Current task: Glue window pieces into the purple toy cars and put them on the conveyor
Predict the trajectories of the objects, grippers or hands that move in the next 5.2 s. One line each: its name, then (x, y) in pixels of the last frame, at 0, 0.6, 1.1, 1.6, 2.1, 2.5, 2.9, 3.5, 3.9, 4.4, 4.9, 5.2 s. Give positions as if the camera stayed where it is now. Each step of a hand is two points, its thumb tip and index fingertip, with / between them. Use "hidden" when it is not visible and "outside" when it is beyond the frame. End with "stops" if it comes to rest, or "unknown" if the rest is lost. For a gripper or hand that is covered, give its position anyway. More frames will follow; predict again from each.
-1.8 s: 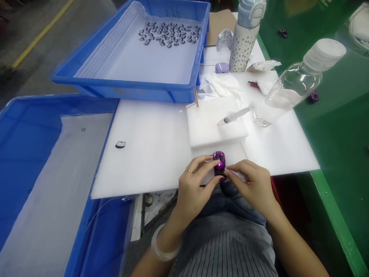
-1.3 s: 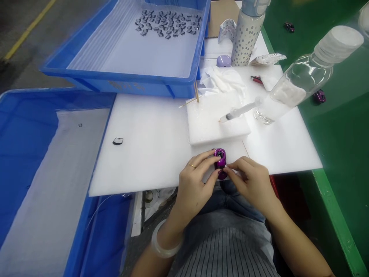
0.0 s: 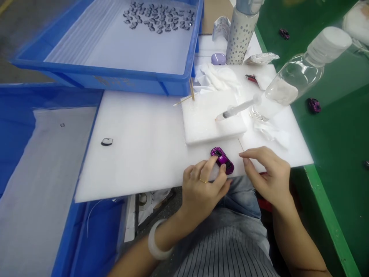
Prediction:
purple toy car: (222, 161) (345, 166) (361, 197) stops
purple toy car: (367, 164) (367, 164) outside (216, 169) (222, 167) stops
glue syringe: (238, 109) (238, 109) (238, 109) (238, 109) (294, 147) (268, 165) (270, 153) (270, 155) (271, 162) (272, 183) (256, 181) (252, 102)
left hand: (228, 178)/(224, 169) (220, 169)/(224, 164) (222, 171)/(225, 165) (218, 178)/(219, 161) (223, 179)/(223, 156) (223, 173)/(223, 153) (225, 173)/(224, 153) (225, 174)/(224, 154) (224, 173)/(225, 155) (226, 173)/(224, 154) (232, 174)/(224, 155) (233, 175)/(225, 155)
right hand: (247, 160)/(241, 157) (328, 167)/(342, 158) outside (225, 140)/(228, 134) (255, 151)/(250, 148) (288, 163)/(260, 174) (318, 141)/(264, 168) (313, 144)/(263, 171) (326, 155)/(262, 173) (337, 200)/(262, 188) unknown

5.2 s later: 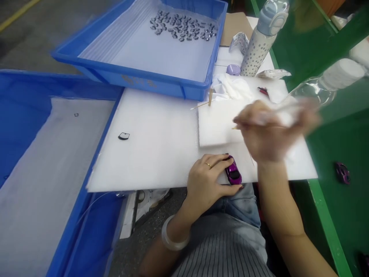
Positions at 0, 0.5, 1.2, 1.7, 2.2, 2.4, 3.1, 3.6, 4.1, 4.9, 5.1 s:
purple toy car: (342, 172) (306, 156) (291, 150) stops
glue syringe: (271, 117) (251, 117) stops
white wiping tissue: (283, 143) (283, 143) (283, 143) (283, 143) (283, 143) (283, 143) (250, 186) (243, 184) outside (312, 129) (328, 132)
wooden toothpick: (252, 159) (252, 159) (252, 159) (245, 174) (248, 154) (251, 156) stops
clear plastic bottle with white cap: (320, 91) (320, 91) (320, 91) (320, 91) (320, 91) (320, 91) (320, 91) (320, 91) (320, 91) (352, 113) (314, 121)
small black-edged window piece: (123, 136) (123, 136) (123, 136) (123, 136) (123, 136) (123, 136) (123, 136) (123, 136) (126, 134) (197, 157) (227, 167)
left hand: (239, 182)/(234, 162) (230, 176)/(234, 159) (230, 176)/(232, 159) (231, 178)/(232, 159) (230, 177)/(232, 159) (230, 177)/(233, 159) (249, 163)/(243, 182) (241, 172)/(246, 171) (120, 134)/(127, 134) (206, 162)/(207, 155) (226, 163)/(231, 158)
right hand: (320, 94)/(261, 131) (338, 160)/(339, 157) (284, 155)/(286, 151) (251, 179)/(255, 184) (255, 157)/(257, 161) (278, 137)/(277, 139) (265, 164)/(258, 177) (253, 168)/(249, 176) outside (330, 123)/(328, 112) (350, 117)/(346, 111)

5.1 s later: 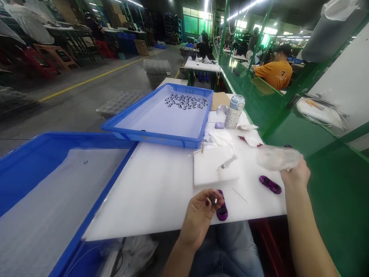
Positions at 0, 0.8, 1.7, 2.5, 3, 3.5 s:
purple toy car: (221, 205) (221, 205) (220, 200) (219, 203) (222, 203) (337, 240)
white wiping tissue: (295, 166) (216, 202) (234, 213) (228, 211) (253, 179) (253, 179)
clear plastic bottle with white cap: (280, 158) (262, 148) stops
left hand: (212, 198)/(217, 194) (216, 206)/(217, 200) (223, 212)/(224, 203) (218, 214)/(220, 198) (214, 204)/(220, 199) (217, 209)/(220, 201)
right hand: (301, 155)/(297, 151) (222, 209)/(217, 205) (229, 208)/(227, 209) (230, 210)/(228, 211) (230, 202)/(233, 195) (327, 233)/(341, 235)

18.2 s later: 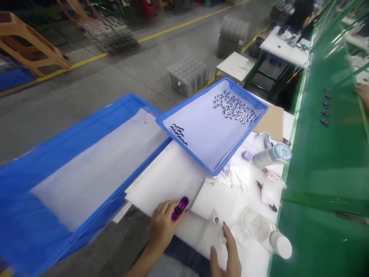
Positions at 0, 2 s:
purple toy car: (180, 208) (192, 250)
left hand: (184, 210)/(179, 206) (188, 251)/(194, 245)

